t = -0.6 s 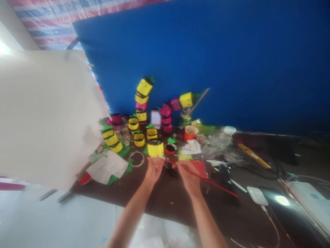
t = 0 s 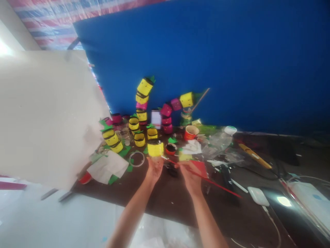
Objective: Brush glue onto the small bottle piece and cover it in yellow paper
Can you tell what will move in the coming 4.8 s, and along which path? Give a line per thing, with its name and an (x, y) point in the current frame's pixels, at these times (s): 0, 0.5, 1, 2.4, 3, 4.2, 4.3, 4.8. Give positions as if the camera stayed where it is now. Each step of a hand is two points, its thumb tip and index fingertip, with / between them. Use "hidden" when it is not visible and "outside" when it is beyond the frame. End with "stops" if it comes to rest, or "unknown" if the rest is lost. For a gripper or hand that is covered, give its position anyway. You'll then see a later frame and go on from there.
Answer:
long red paintbrush: (201, 177) (202, 177) (205, 177) (204, 172) (204, 176) (208, 179) stops

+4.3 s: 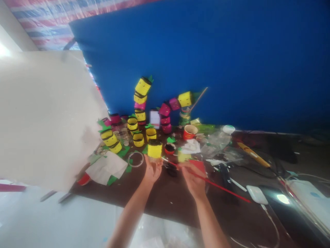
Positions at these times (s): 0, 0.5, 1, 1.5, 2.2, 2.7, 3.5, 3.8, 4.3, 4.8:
long red paintbrush: (206, 179) (205, 179) (207, 177) (208, 179) (203, 181) (200, 182) (208, 184) (199, 180) stops

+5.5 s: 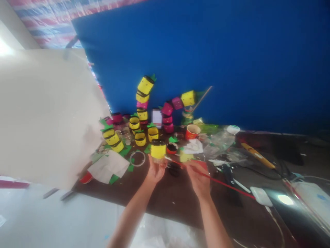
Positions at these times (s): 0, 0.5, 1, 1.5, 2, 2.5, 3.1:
yellow-painted plastic bottle piece with black rim: (158, 152) (156, 152) (154, 152) (149, 151) (145, 150) (146, 149) (149, 148)
long red paintbrush: (209, 178) (203, 175) (206, 175) (209, 171) (176, 143) (171, 142) (198, 151)
left hand: (150, 153)/(160, 151) (154, 155)/(158, 153) (154, 157)/(158, 155) (150, 157)/(155, 154) (145, 155)/(151, 152) (144, 154)/(150, 152) (148, 155)/(154, 152)
right hand: (187, 166)/(183, 165) (184, 165)/(180, 165) (186, 165)/(182, 165) (190, 159)/(186, 160) (164, 142)/(164, 145) (162, 142)/(163, 147) (180, 144)/(177, 147)

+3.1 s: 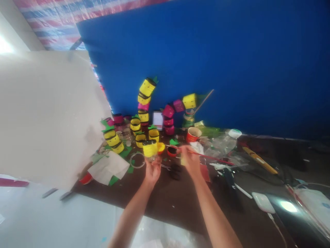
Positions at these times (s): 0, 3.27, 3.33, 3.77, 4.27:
long red paintbrush: (199, 154) (206, 184) (207, 183) (201, 178) (204, 178)
right hand: (181, 147)/(178, 150) (182, 167)/(178, 168) (184, 167)/(181, 167) (181, 168)/(178, 168) (184, 167)/(181, 167)

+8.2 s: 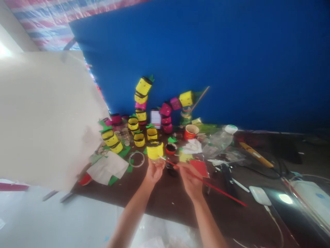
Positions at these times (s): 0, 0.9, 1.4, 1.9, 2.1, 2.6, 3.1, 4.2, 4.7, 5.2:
yellow-painted plastic bottle piece with black rim: hidden (152, 153) (152, 153) (151, 153) (151, 153) (152, 154) (151, 155) (150, 160) (161, 165) (167, 157)
long red paintbrush: (204, 181) (204, 181) (210, 180) (210, 178) (207, 175) (207, 172) (211, 171) (207, 173) (195, 187) (198, 187)
right hand: (181, 167)/(177, 167) (182, 169)/(178, 169) (186, 168)/(182, 167) (186, 166)/(182, 166) (183, 167)/(180, 168) (182, 163)/(179, 166) (188, 163)/(184, 163) (189, 160)/(181, 159) (166, 178)/(167, 162) (171, 170)/(172, 158)

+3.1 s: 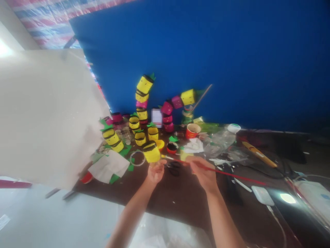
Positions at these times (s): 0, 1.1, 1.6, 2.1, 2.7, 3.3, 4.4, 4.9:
yellow-painted plastic bottle piece with black rim: (152, 154) (151, 159) (162, 164) (168, 156) (158, 151) (153, 146) (156, 147) (157, 147)
long red paintbrush: (213, 170) (209, 172) (197, 186) (200, 186) (195, 180) (200, 168) (197, 164) (196, 165)
right hand: (189, 162)/(186, 162) (190, 159)/(183, 158) (167, 177)/(168, 161) (172, 169)/(174, 158) (176, 160)/(178, 153) (183, 156)/(181, 156) (182, 157)/(179, 158) (181, 158)/(179, 159)

